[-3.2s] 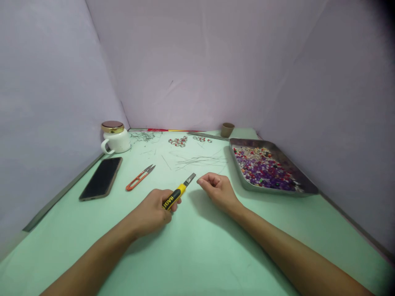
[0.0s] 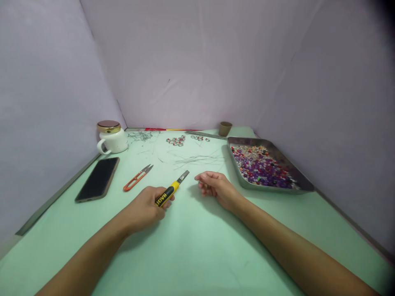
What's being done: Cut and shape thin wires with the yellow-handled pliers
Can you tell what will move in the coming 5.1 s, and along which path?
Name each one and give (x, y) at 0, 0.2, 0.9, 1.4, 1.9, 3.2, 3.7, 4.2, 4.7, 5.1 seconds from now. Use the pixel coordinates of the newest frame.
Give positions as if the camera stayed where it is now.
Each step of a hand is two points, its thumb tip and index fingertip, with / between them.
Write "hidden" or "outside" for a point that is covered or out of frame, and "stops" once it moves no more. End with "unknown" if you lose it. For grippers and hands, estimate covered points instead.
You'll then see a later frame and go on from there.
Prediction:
yellow and black pliers: (168, 193) (168, 194) (170, 195) (172, 197) (170, 198) (171, 196) (165, 215) (150, 219) (162, 194) (166, 190)
thin wire: (196, 178) (198, 176) (196, 181) (197, 182) (197, 185) hidden (200, 199) (218, 177) (206, 186) (215, 200)
left hand: (162, 216)/(172, 205) (163, 216)/(173, 207) (169, 215)/(168, 208) (168, 216)/(169, 210) (160, 220)/(166, 213) (165, 218)/(171, 212) (144, 241)/(148, 231) (127, 259)/(142, 243) (156, 220)/(168, 205) (160, 215)/(174, 199)
right hand: (201, 176)/(197, 181) (201, 177)/(198, 179) (197, 180)/(199, 184) (197, 182)/(199, 185) (200, 187)/(200, 191) (197, 184)/(199, 188) (204, 188)/(193, 181) (224, 171)/(217, 173) (200, 176)/(200, 181) (203, 183)/(205, 188)

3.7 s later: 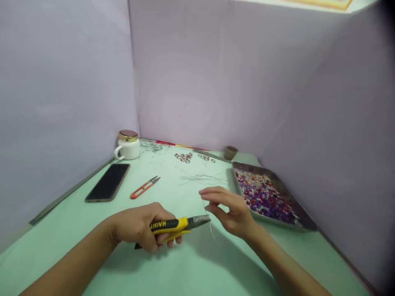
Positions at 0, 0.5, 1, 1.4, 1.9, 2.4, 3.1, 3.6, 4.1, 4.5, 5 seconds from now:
yellow and black pliers: (174, 227) (166, 227) (172, 206) (174, 203) (178, 209) (177, 206) (177, 207) (177, 206) (178, 205) (177, 207) (175, 205)
thin wire: (207, 217) (228, 199) (212, 206) (219, 222) (222, 229) (212, 225) (213, 216) (200, 203) (199, 204) (203, 203) (206, 202)
left hand: (152, 249)/(158, 240) (145, 260)/(157, 249) (163, 231)/(176, 218) (167, 227)/(180, 213) (169, 232)/(184, 218) (171, 227)/(179, 220) (164, 227)/(175, 221) unknown
right hand: (211, 207)/(203, 199) (233, 195)/(228, 195) (208, 196)/(207, 200) (208, 202)/(210, 208) (210, 206)/(213, 214) (207, 205)/(212, 212) (203, 197)/(201, 210) (199, 202)/(200, 213) (198, 203)/(201, 214) (203, 201)/(203, 210) (206, 198)/(206, 207)

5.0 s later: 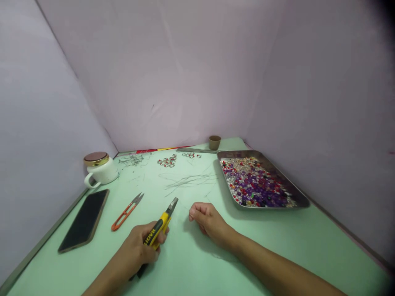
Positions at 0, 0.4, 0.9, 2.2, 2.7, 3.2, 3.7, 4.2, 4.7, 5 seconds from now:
yellow and black pliers: (158, 229) (161, 230) (159, 228) (159, 230) (135, 216) (154, 236) (163, 239) (156, 229) (161, 239) (146, 225)
thin wire: (191, 215) (190, 215) (189, 215) (187, 214) (189, 217) (208, 246) (210, 244) (190, 214) stops
left hand: (152, 256)/(157, 245) (151, 260)/(157, 247) (152, 258)/(157, 247) (145, 258)/(155, 248) (138, 232)/(138, 225) (148, 268)/(163, 246) (154, 269)/(170, 249) (154, 257)/(161, 244) (155, 269)/(168, 251) (143, 254)/(156, 238)

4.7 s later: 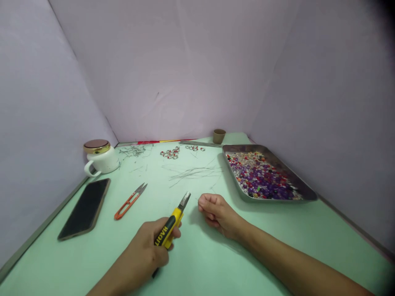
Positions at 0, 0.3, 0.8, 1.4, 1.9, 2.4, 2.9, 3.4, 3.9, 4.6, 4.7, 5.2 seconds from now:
yellow and black pliers: (169, 227) (154, 213) (168, 229) (165, 224) (167, 227) (166, 223) (164, 219) (166, 226) (159, 219) (168, 225) (161, 220) (159, 217)
thin wire: (199, 204) (198, 204) (196, 206) (199, 205) (197, 207) (200, 203) (201, 203) (217, 235) (227, 245) (231, 237) (222, 237) (202, 208)
left hand: (164, 257)/(177, 240) (152, 242)/(164, 226) (160, 258)/(175, 240) (155, 257)/(168, 239) (158, 257)/(171, 243) (159, 250)/(163, 239) (160, 248)/(160, 235) (157, 255)/(163, 245) (155, 247)/(161, 234) (161, 251)/(165, 241) (159, 247)/(162, 238) (163, 230)/(166, 226)
right hand: (199, 199)/(202, 210) (197, 200)/(200, 211) (195, 203)/(199, 211) (198, 202)/(202, 211) (196, 206)/(200, 214) (199, 199)/(201, 210) (200, 199)/(204, 210) (197, 202)/(195, 211) (197, 204)/(200, 211) (198, 203)/(199, 212) (197, 203)/(198, 212) (201, 208)/(199, 213)

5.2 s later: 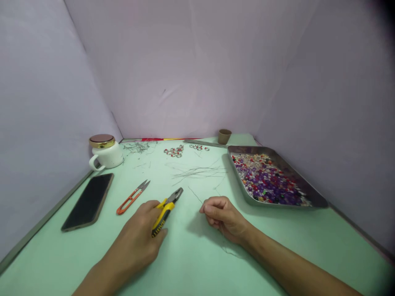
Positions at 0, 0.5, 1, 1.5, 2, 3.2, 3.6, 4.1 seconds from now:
yellow and black pliers: (161, 215) (168, 218) (163, 227) (163, 227) (163, 227) (172, 224) (168, 219) (165, 218)
thin wire: (205, 208) (203, 211) (188, 225) (186, 228) (188, 223) (221, 224) (214, 221) (217, 225)
left hand: (165, 228)/(167, 225) (171, 234)/(176, 223) (171, 217)/(172, 219) (171, 217)/(170, 223) (159, 204)/(164, 210) (167, 255)/(177, 243) (156, 252)/(173, 236) (155, 250)/(175, 232)
right hand: (204, 208)/(202, 214) (201, 214)/(199, 217) (190, 231)/(191, 238) (189, 233)/(189, 239) (191, 220)/(189, 227) (203, 199)/(200, 206) (199, 201)/(196, 209) (203, 204)/(201, 212)

